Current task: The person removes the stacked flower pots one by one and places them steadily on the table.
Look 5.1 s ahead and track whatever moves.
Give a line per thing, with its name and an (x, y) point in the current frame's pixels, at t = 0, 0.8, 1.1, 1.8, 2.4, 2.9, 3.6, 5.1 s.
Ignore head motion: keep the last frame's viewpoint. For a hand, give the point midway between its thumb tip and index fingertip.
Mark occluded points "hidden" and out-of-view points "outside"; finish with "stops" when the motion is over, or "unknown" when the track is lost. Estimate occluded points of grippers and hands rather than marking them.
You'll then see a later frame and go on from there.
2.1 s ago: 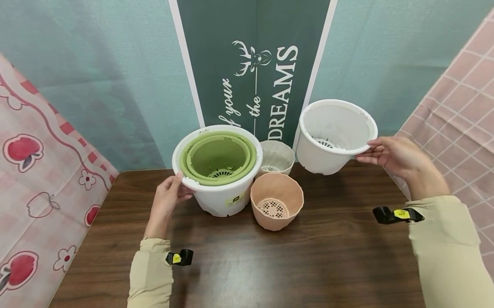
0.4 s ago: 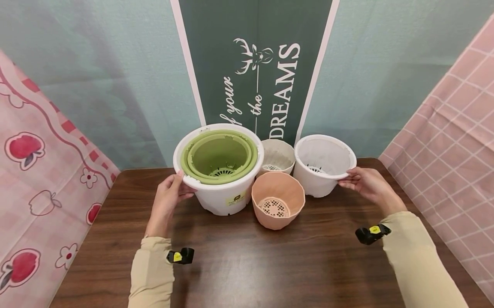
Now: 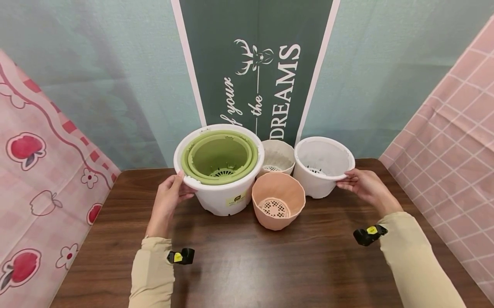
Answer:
right hand: (353, 173) (348, 170) (348, 170) (349, 173) (347, 166) (339, 159) (322, 155) (289, 157)

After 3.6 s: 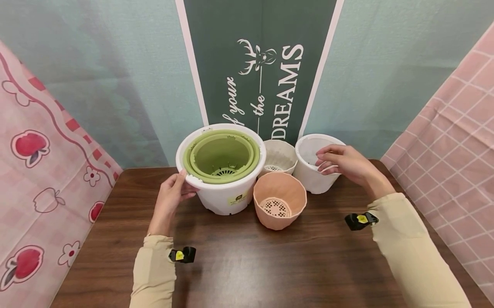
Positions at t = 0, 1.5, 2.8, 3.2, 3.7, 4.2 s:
right hand: (324, 156) (291, 156) (269, 151) (266, 151) (264, 151) (261, 151)

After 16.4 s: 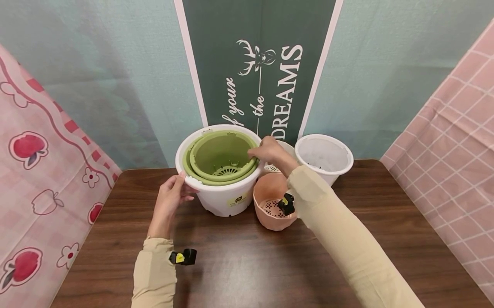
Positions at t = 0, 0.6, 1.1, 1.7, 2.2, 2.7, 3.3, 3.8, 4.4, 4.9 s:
smaller green flower pot: (222, 157) (224, 155) (224, 155) (224, 155) (224, 154) (225, 153) (225, 152) (225, 150) stops
right hand: (258, 157) (259, 155) (261, 154) (259, 156) (261, 154) (260, 153) (261, 150) (260, 148) stops

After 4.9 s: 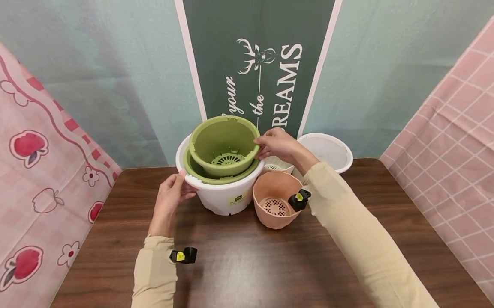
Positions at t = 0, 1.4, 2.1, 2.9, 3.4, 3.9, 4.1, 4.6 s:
smaller green flower pot: (225, 146) (226, 139) (228, 135) (232, 128) (236, 125) (245, 122) (248, 121) (261, 119)
right hand: (259, 144) (263, 138) (268, 133) (275, 128) (280, 126) (290, 123) (293, 122) (307, 121)

